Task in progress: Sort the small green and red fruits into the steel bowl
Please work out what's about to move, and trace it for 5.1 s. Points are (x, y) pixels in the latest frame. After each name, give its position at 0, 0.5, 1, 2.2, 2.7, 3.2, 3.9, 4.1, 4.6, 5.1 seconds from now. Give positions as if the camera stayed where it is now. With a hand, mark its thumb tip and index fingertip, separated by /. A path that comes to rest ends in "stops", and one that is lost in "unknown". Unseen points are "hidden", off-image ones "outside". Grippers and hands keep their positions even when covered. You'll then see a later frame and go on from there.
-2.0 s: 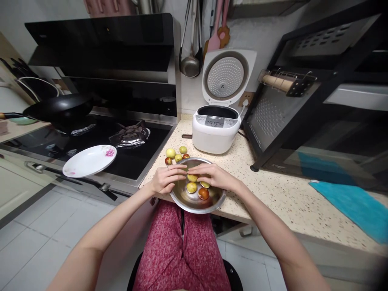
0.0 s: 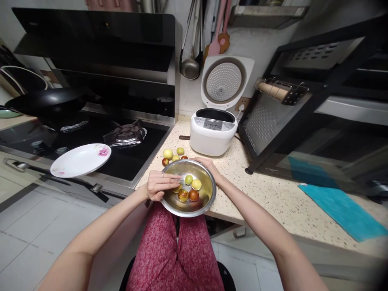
steel bowl: (189, 188) (191, 187) (194, 189) (195, 186) stops
small red mottled fruit: (166, 162) (166, 162) (166, 162) hidden (180, 167) (183, 177) stops
green and dark red fruit: (176, 158) (176, 158) (176, 158) (176, 158) (176, 158) (176, 158) (173, 160) (172, 160) (171, 161) (180, 172)
small yellow-green fruit: hidden (195, 155) (192, 175) (195, 178) stops
left hand: (164, 196)/(182, 187) (168, 190)/(185, 184) (168, 184)/(185, 176) (171, 162)/(173, 161) (176, 171)/(180, 169) (175, 171)/(179, 172) (177, 172)/(182, 157) (173, 167)/(179, 158) (172, 165)/(176, 160) (176, 174)/(183, 167)
right hand: (195, 165)/(188, 161) (200, 160)/(194, 153) (196, 177)/(187, 172) (195, 181)/(188, 176) stops

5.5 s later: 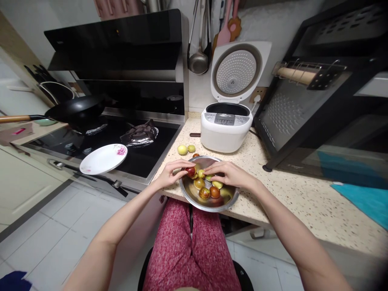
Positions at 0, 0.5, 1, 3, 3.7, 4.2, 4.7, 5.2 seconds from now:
steel bowl: (209, 185) (209, 185) (210, 185) (194, 189) stops
small green fruit: (192, 149) (192, 149) (192, 149) (192, 149) (192, 149) (192, 149) (191, 149) (201, 147)
green and dark red fruit: (191, 171) (185, 193) stops
small red fruit: (196, 155) (196, 155) (196, 155) hidden (201, 180) (201, 185) stops
left hand: (188, 172)/(195, 168) (188, 172)/(195, 170) (181, 159)/(186, 154) (171, 179)/(184, 184) (172, 177)/(185, 181) stops

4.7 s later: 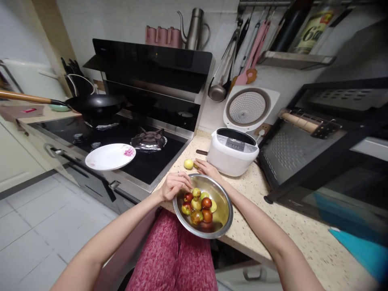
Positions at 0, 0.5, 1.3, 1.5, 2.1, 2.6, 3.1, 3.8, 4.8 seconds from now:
large pale yellow-green fruit: (189, 164) (189, 164) (189, 164) (189, 164) (188, 164) (181, 167) (189, 179) (191, 186) (190, 185)
small green fruit: (196, 165) (208, 165) (203, 190) (203, 189) (202, 187) stops
left hand: (181, 186)/(191, 195) (181, 185)/(190, 195) (182, 182)/(190, 193) (179, 172)/(189, 180) (189, 174)/(193, 164) (185, 170)/(187, 162) (189, 186)/(194, 174) (190, 189)/(197, 183) (189, 182)/(200, 178)
right hand: (197, 170)/(192, 163) (208, 169)/(204, 164) (209, 192)/(199, 191) (209, 192)/(199, 191) (208, 193)/(200, 193) (209, 193)/(200, 193) (209, 192)/(200, 192) (208, 192)/(200, 192) (212, 211)/(205, 204)

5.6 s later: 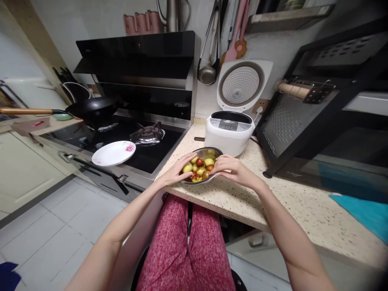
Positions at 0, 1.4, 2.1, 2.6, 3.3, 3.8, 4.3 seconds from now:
steel bowl: (202, 166) (199, 157) (218, 159) (220, 183) (213, 180) (209, 178) (210, 179)
large pale yellow-green fruit: (188, 168) (186, 166) (186, 166) (185, 166) (183, 168) (181, 160) (191, 170)
left hand: (193, 174)/(197, 155) (195, 169)/(194, 151) (195, 172)/(193, 152) (192, 170)/(192, 152) (188, 168)/(188, 159) (185, 164)/(181, 152) (192, 178)/(197, 166)
right hand: (214, 176)/(208, 175) (206, 147)/(206, 152) (219, 141)/(220, 146) (242, 196)/(225, 191) (217, 196)/(210, 188) (207, 181)/(205, 183) (202, 175)/(197, 171)

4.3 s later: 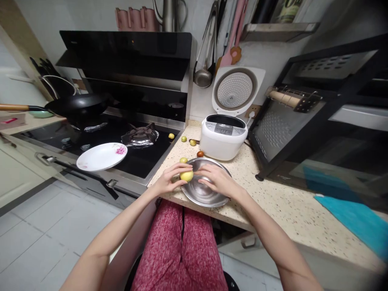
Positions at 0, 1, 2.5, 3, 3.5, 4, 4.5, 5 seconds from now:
large pale yellow-green fruit: (187, 175) (199, 187) (216, 186) stops
yellow fruit with brown patch: (172, 136) (172, 136) (173, 135) (174, 137) (194, 140) (205, 171) (202, 179) (204, 181)
left hand: (188, 183)/(193, 171) (185, 183)/(195, 181) (173, 139)/(175, 131) (174, 138)/(178, 137) (189, 145)/(195, 139) (198, 176)/(203, 171) (197, 176)/(202, 175) (182, 145)/(187, 142)
right hand: (198, 180)/(192, 176) (200, 182)/(192, 179) (202, 178)/(196, 177) (202, 178)/(196, 177) (202, 177)/(196, 176) (207, 169)/(200, 167) stops

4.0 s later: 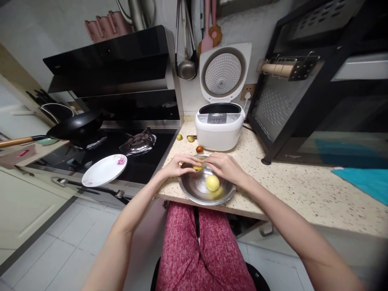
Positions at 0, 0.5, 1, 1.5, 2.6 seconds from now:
yellow fruit with brown patch: (198, 167) (195, 176) (196, 179) stops
small green fruit: (179, 137) (179, 137) (179, 137) (180, 137) (194, 166)
left hand: (197, 172)/(202, 167) (197, 173)/(201, 171) (178, 144)/(183, 140) (182, 141)/(183, 132) (194, 169)/(197, 164)

